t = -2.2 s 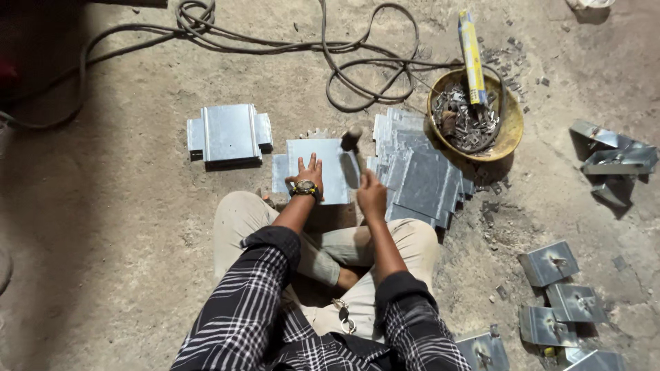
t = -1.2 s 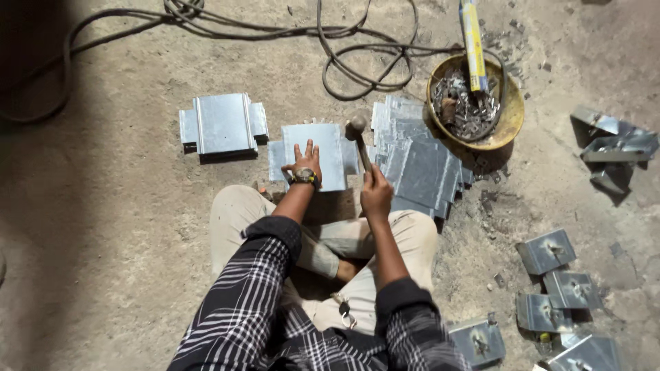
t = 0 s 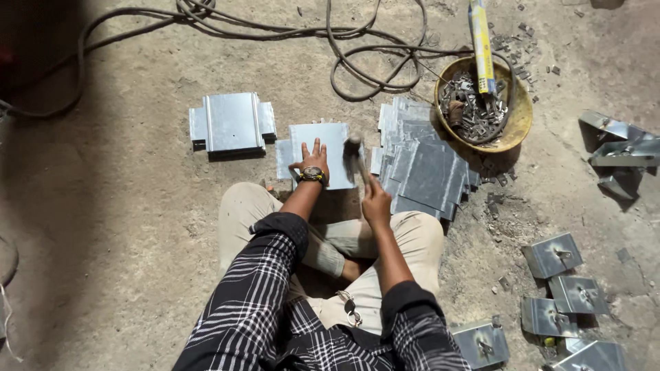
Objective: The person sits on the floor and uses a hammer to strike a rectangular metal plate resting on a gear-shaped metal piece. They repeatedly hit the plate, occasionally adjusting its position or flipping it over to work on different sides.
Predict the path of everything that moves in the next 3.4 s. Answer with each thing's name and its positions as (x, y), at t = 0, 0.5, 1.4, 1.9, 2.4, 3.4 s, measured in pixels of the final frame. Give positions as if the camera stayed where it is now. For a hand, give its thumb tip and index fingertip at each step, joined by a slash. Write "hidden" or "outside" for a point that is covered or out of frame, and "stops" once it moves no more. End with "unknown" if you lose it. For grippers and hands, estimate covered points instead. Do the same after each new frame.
hammer with wooden handle: (359, 162) (365, 168) (345, 213) (355, 220) stops
galvanized metal plate with side tabs: (321, 156) (320, 153) (427, 161) stops
galvanized metal plate with side tabs: (232, 122) (232, 122) (232, 122) (232, 122) (236, 114) (323, 170)
left hand: (329, 188)/(325, 145) (328, 185)/(320, 143) (344, 150)/(342, 141) (246, 135)/(248, 141) (257, 139)/(262, 150) (338, 192)/(337, 193)
right hand: (373, 186)/(375, 171) (378, 195)/(378, 187) (361, 231)/(360, 228) (368, 235)/(368, 232) (369, 233)/(370, 230) (369, 228)/(371, 224)

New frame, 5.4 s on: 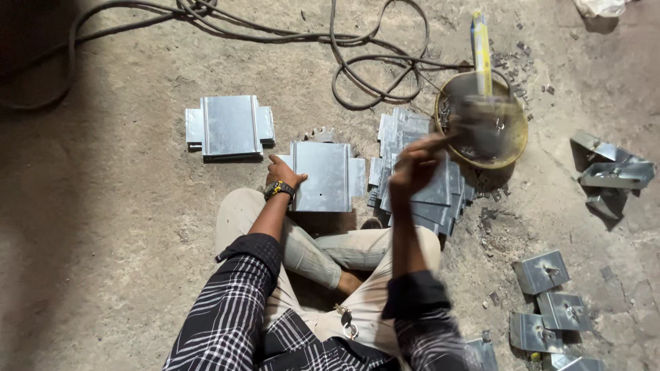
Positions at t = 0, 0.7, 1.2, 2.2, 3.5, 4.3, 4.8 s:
hammer with wooden handle: (464, 130) (411, 141) (578, 140) (378, 132) (418, 115) (586, 175) (492, 141)
galvanized metal plate with side tabs: (321, 177) (321, 177) (321, 177) (322, 171) (322, 162) stops
left hand: (308, 177)/(268, 155) (306, 176)/(267, 153) (305, 174)/(268, 149) (306, 168)/(266, 143) (308, 161)/(271, 140) (307, 158)/(271, 136) (308, 157)/(273, 135)
right hand: (429, 148)/(435, 141) (390, 164)/(395, 150) (465, 160)/(453, 151) (377, 173)/(374, 183) (401, 176)/(406, 171) (466, 172)/(449, 173) (437, 176)/(426, 183)

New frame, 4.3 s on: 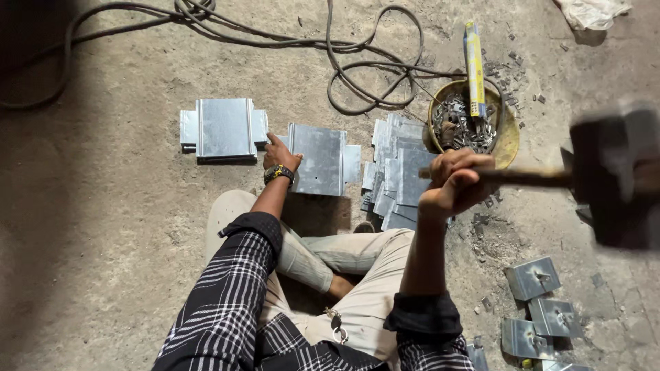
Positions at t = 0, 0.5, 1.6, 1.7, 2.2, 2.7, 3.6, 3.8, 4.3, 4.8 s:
hammer with wooden handle: (572, 178) (484, 144) (379, 138) (447, 127) (371, 146) (355, 168) (468, 167) (443, 196) (521, 182) (382, 151)
galvanized metal plate with side tabs: (317, 161) (316, 160) (316, 153) (316, 151) (317, 148) (317, 145) (317, 139) stops
left hand: (301, 156)/(265, 133) (301, 155)/(267, 132) (301, 148)/(265, 125) (301, 147)/(269, 128) (301, 141)/(268, 122) (301, 140)/(271, 120) (300, 136)/(268, 118) (300, 136)/(267, 117) (301, 131)/(268, 110) (296, 132)/(262, 112)
right hand: (458, 173)/(442, 174) (429, 177)/(419, 184) (376, 184)/(373, 192) (417, 179)/(405, 187) (375, 186)/(371, 199) (359, 191)/(361, 196) (423, 203)/(413, 209) (394, 208)/(390, 201) (432, 199)/(423, 199) (380, 201)/(375, 208)

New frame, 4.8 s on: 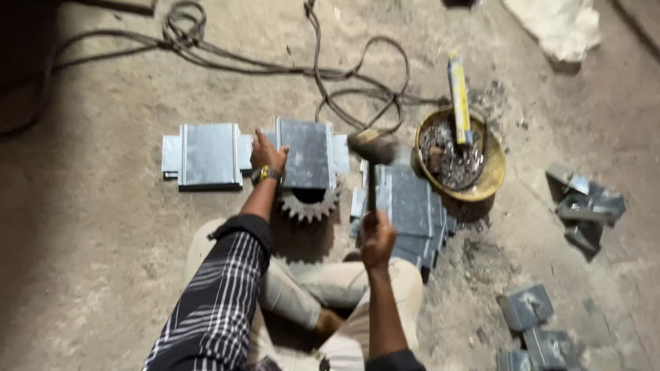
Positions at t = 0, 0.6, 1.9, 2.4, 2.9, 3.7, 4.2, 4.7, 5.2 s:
hammer with wooden handle: (371, 167) (362, 183) (376, 187) (346, 185) (355, 183) (354, 174) (358, 161) (355, 174) (358, 180)
galvanized metal plate with side tabs: (305, 154) (303, 154) (304, 158) (305, 156) (307, 160) (306, 163) stops
right hand: (371, 217)/(366, 223) (361, 222)/(356, 234) (366, 218)/(363, 223) (357, 219)/(356, 225) (361, 217)/(358, 219) (364, 213)/(363, 223) (364, 205)/(360, 216) (363, 212)/(362, 222) (366, 217)/(364, 226)

